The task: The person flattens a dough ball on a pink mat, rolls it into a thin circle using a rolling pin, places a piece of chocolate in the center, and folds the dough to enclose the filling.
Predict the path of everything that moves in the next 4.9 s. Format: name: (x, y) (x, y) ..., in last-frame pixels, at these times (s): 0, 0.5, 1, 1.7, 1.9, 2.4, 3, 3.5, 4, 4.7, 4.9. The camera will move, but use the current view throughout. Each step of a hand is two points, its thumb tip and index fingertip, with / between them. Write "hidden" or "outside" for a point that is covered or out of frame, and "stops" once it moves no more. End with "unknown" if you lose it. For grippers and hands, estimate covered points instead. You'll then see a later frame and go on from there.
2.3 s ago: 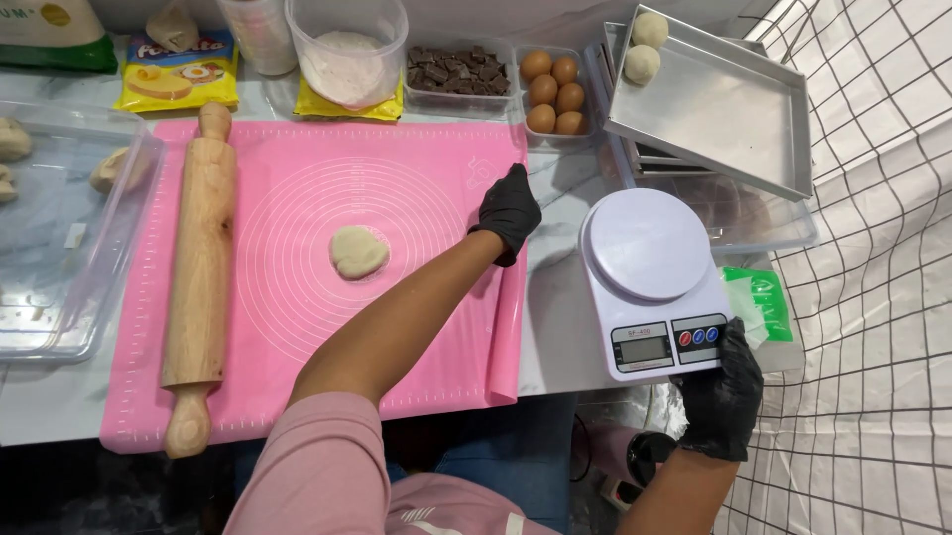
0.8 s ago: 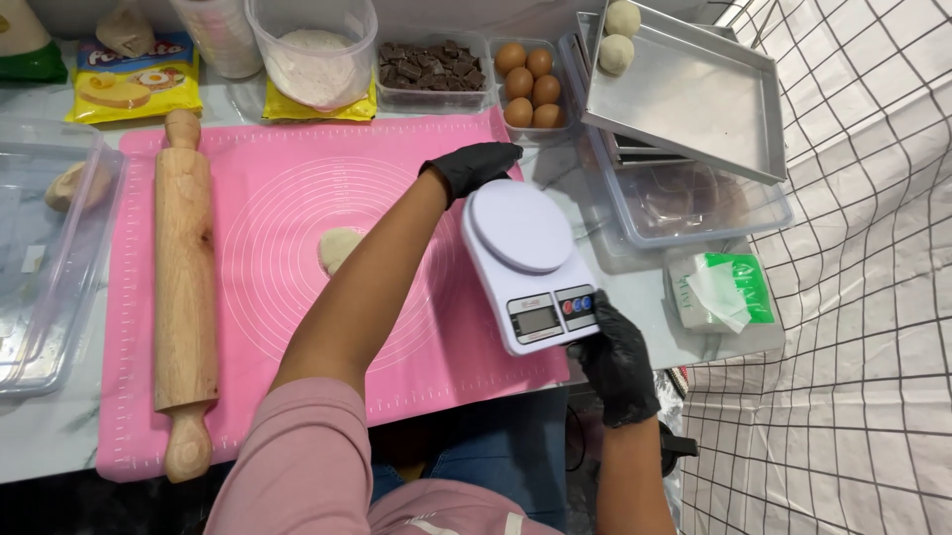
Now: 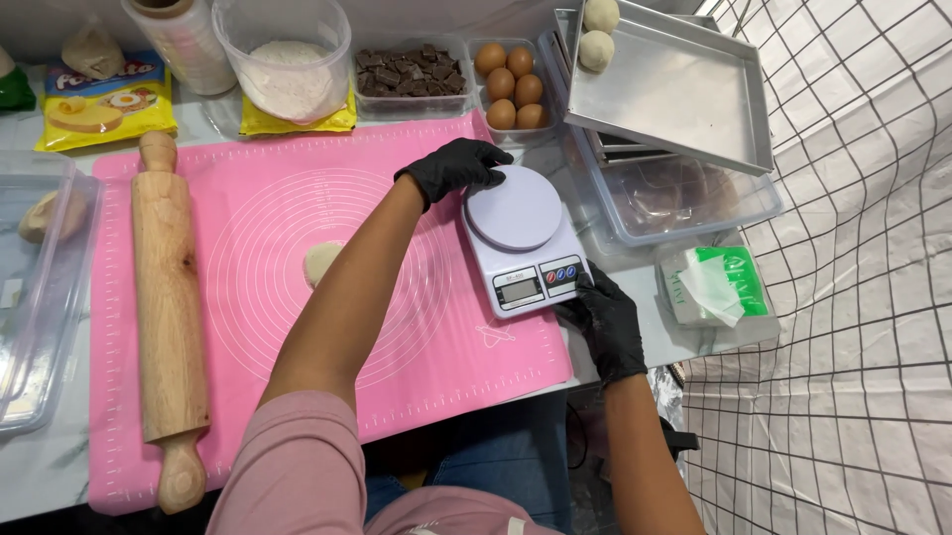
lavender digital kitchen scale: (524, 239) (540, 229) (540, 224) stops
wooden rolling pin: (168, 306) (168, 306) (168, 306) (168, 306) (169, 304) (148, 288) (307, 267) (312, 267) (320, 263) (322, 224) (317, 239)
piece of pale dough: (324, 265) (324, 265) (324, 265) (324, 265) (324, 265) (324, 265) (324, 265) (329, 289) (330, 287) (340, 264) (336, 271)
left hand: (505, 180)/(508, 158) (528, 161)/(526, 140) (524, 206)/(482, 162) (256, 254)/(208, 195) (243, 364)/(116, 294) (173, 401)/(132, 325) (243, 309)/(263, 240) (268, 314)/(249, 232) (272, 260)/(251, 206) (260, 182)/(244, 142) (265, 211)/(243, 163)
right hand: (579, 273)/(581, 264) (551, 286)/(597, 250) (550, 286)/(595, 255) (511, 265)/(521, 232) (385, 294)/(378, 268) (331, 258)/(300, 193) (387, 275)/(382, 220) (377, 287)/(358, 228) (371, 265)/(365, 217) (353, 171)/(354, 143) (358, 201)/(360, 173)

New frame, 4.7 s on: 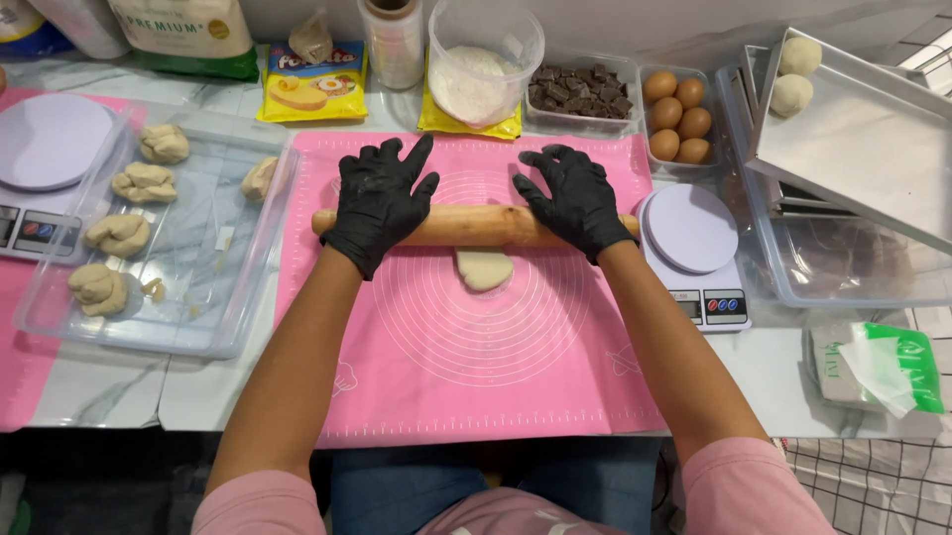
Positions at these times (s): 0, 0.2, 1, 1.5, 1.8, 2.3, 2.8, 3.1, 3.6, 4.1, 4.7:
wooden rolling pin: (476, 226) (476, 240) (485, 281) (482, 240) (483, 253) (485, 257) (484, 256) (484, 262) (483, 296) (483, 331) (490, 265)
piece of pale dough: (483, 266) (485, 273) (483, 255) (485, 276) (487, 283) (488, 286) (489, 288) (488, 290) (484, 263) (483, 275) (486, 277)
left hand: (435, 179)/(429, 140) (443, 208)/(434, 162) (466, 291)/(426, 213) (475, 200)/(429, 138) (467, 226)/(425, 180) (468, 234)/(426, 187) (468, 233)/(427, 186) (468, 247)/(430, 189) (479, 324)/(442, 247) (474, 395)/(429, 314) (478, 250)/(446, 191)
right hand: (521, 182)/(523, 155) (525, 212)/(525, 185) (526, 279)/(551, 229) (528, 188)/(538, 159) (521, 212)/(528, 181) (526, 223)/(528, 194) (526, 225)/(529, 196) (526, 234)/(528, 210) (524, 323)/(534, 263) (514, 413)/(542, 332) (519, 273)/(532, 220)

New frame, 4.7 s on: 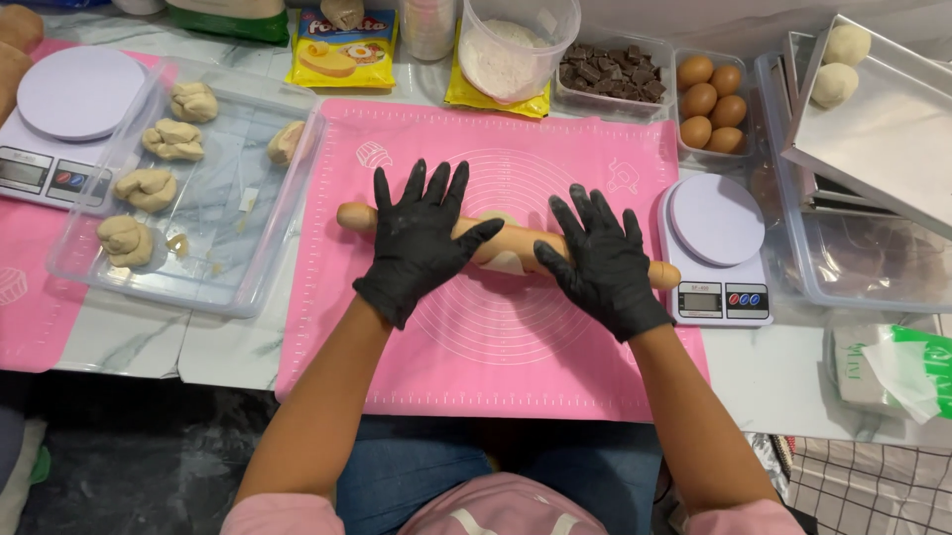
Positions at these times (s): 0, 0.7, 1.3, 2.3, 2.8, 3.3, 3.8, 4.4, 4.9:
wooden rolling pin: (507, 245) (505, 213) (498, 284) (500, 256) (497, 258) (494, 259) (489, 259) (492, 292) (494, 338)
piece of pale dough: (503, 256) (508, 216) (499, 263) (495, 250) (499, 233) (498, 235) (493, 227) (500, 253) (500, 274)
left hand: (498, 226)/(469, 165) (505, 158)/(465, 117) (494, 304)/(461, 219) (488, 257)/(468, 192) (507, 266)/(499, 204) (508, 216)/(496, 212) (504, 231)/(501, 206) (497, 258)/(487, 196) (498, 362)/(488, 279)
right hand: (537, 253)/(553, 201) (546, 175)/(549, 143) (522, 318)/(547, 249) (517, 274)/(536, 220) (519, 283)/(531, 226) (518, 291)/(528, 226) (518, 294)/(526, 225) (518, 341)/(531, 267) (540, 377)/(548, 320)

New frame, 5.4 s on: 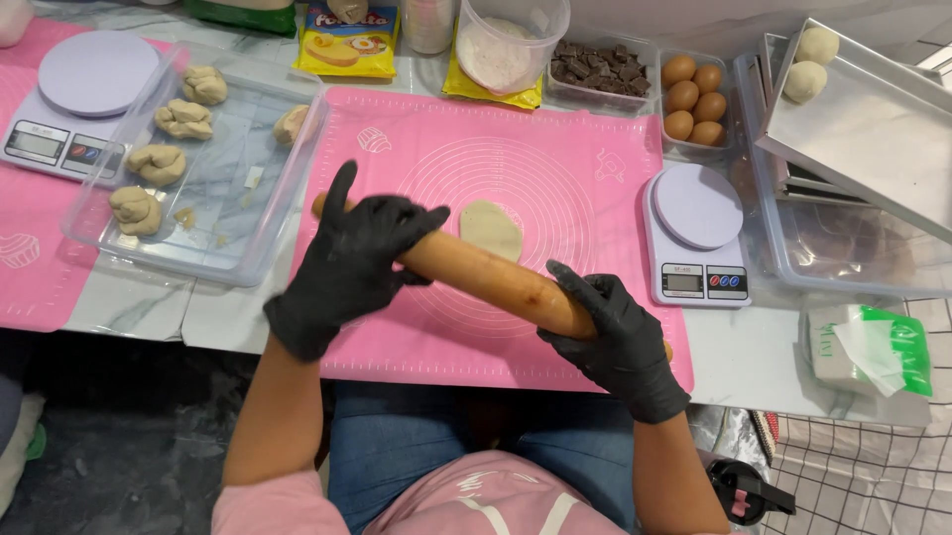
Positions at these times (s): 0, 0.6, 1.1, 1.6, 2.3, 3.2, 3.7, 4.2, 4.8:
wooden rolling pin: (485, 276) (493, 239) (537, 239) (497, 244) (488, 242) (518, 247) (476, 244) (474, 245) (522, 247)
piece of pale dough: (491, 235) (490, 244) (494, 254) (493, 243) (494, 233) (486, 254) (486, 220) (481, 222) (498, 247)
left hand: (428, 280)/(446, 213) (512, 187)/(501, 147) (568, 179)/(545, 149) (514, 180)/(521, 149) (503, 186)/(504, 138) (577, 190)/(577, 138) (484, 177)/(499, 139) (468, 178)/(476, 138) (558, 166)/(559, 143)
right hand: (543, 336)/(558, 271) (483, 315)/(509, 251) (564, 279)/(583, 239) (461, 329)/(505, 254) (449, 348)/(477, 271) (496, 339)/(549, 272) (405, 381)/(434, 299) (419, 378)/(433, 314) (552, 307)/(550, 267)

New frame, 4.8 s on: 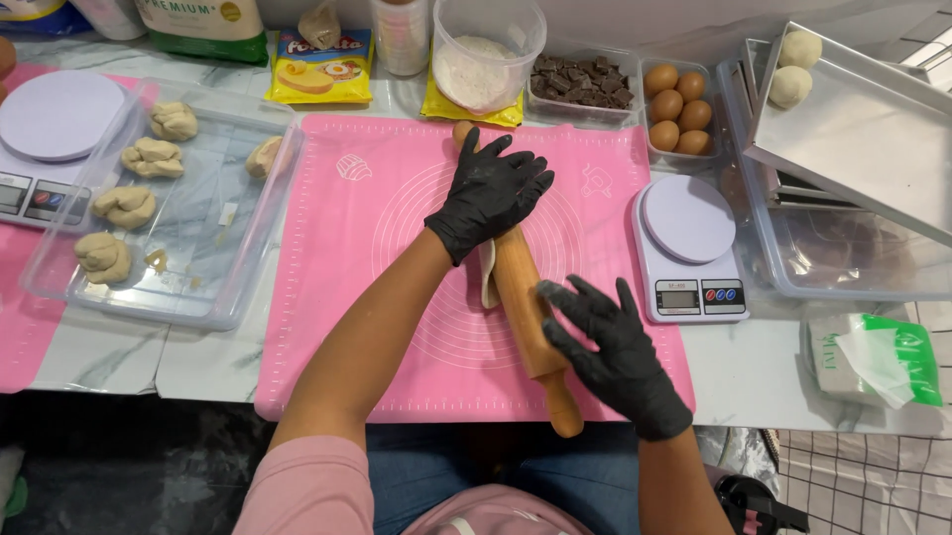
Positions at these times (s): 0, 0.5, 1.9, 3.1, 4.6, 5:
wooden rolling pin: (513, 269) (499, 275) (502, 277) (488, 275) (489, 272) (496, 272)
piece of pale dough: (488, 270) (473, 273) (489, 266) (493, 254) (502, 255) (503, 257)
left hand: (545, 185)/(545, 161) (510, 185)/(523, 159) (513, 189)/(520, 170) (485, 186)/(483, 186) (533, 186)/(521, 155) (544, 182)/(527, 151)
right hand: (546, 337)/(542, 297) (506, 226)/(506, 191) (510, 241)/(511, 231) (507, 225)/(515, 195) (508, 334)/(517, 270) (512, 331)/(525, 276)

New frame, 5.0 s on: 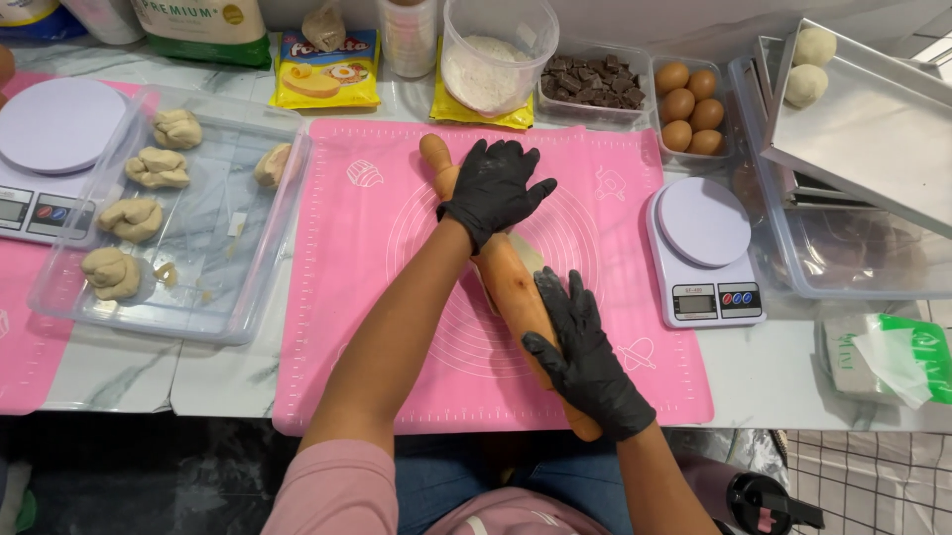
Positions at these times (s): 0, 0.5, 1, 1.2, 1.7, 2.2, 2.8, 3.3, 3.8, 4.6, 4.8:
wooden rolling pin: (507, 279) (449, 291) (441, 287) (495, 276) (483, 260) (483, 266) (517, 295) (505, 296) (485, 286) (497, 298) (472, 284)
piece of pale dough: (515, 265) (495, 272) (498, 277) (498, 277) (502, 283) (501, 284) (495, 265) (494, 264) (492, 276) stops
left hand: (554, 186)/(535, 153) (469, 215)/(467, 183) (435, 312)/(438, 211) (432, 275)/(448, 225) (455, 303)/(460, 243) (478, 334)/(464, 253) (532, 394)/(498, 310) (505, 360)/(461, 286) (475, 320)/(431, 255) (494, 343)/(449, 271) (451, 298)/(409, 247)
right hand: (527, 341)/(539, 285) (461, 383)/(450, 322) (493, 368)/(497, 290) (565, 305)/(540, 246) (551, 240)/(509, 202) (474, 209)/(469, 195) (549, 269)/(527, 233) (532, 262)/(519, 218) (498, 228)/(477, 197) (513, 249)/(495, 206) (471, 215)/(457, 182)

